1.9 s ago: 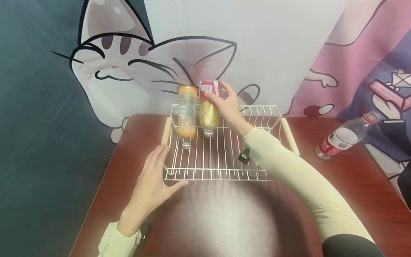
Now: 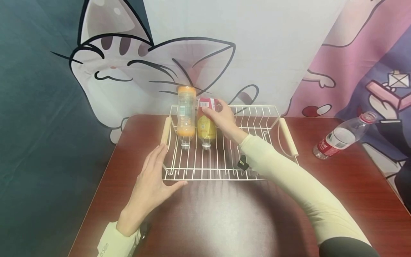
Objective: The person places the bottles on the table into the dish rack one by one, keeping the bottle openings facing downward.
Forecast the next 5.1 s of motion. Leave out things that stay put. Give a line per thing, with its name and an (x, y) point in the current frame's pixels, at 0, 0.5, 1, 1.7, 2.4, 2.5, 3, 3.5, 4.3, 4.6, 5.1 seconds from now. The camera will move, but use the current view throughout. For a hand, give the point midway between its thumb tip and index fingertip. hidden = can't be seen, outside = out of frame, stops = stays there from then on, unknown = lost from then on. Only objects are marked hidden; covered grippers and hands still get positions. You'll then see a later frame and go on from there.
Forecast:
right hand: (209, 103) (209, 103) (209, 103) (219, 93) (255, 95) (261, 98) (300, 115) (345, 142) (350, 147) (341, 143) (333, 141)

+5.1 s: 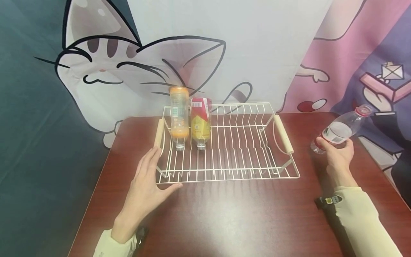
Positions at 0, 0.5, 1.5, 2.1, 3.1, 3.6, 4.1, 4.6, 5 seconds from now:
clear water bottle with red and white label: (340, 131) (345, 134) (340, 137) (314, 149) (276, 166) (258, 178) (251, 182) (251, 182) (251, 172)
left hand: (169, 167) (170, 168) (169, 165) (169, 165) (183, 167) (217, 182) (225, 185) (224, 185) (221, 179)
right hand: (329, 136) (331, 140) (331, 146) (325, 151) (291, 163) (274, 173) (268, 177) (268, 178) (290, 163)

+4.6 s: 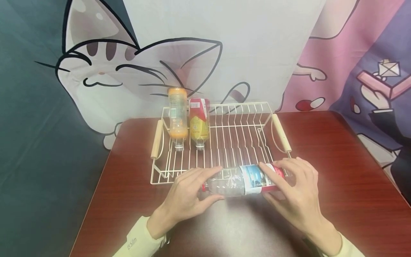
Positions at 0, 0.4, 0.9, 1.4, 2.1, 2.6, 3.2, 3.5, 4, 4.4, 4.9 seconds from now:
clear water bottle with red and white label: (244, 180) (245, 171) (245, 166) (247, 164) (255, 153) (248, 132) (240, 92) (238, 92) (230, 100) (224, 108) (221, 114)
left hand: (222, 184) (218, 178) (218, 176) (221, 179) (228, 190) (201, 175) (177, 166) stops
right hand: (264, 177) (286, 161) (273, 158) (274, 148) (268, 123) (258, 101) (246, 59) (241, 60) (233, 72) (225, 82) (221, 89)

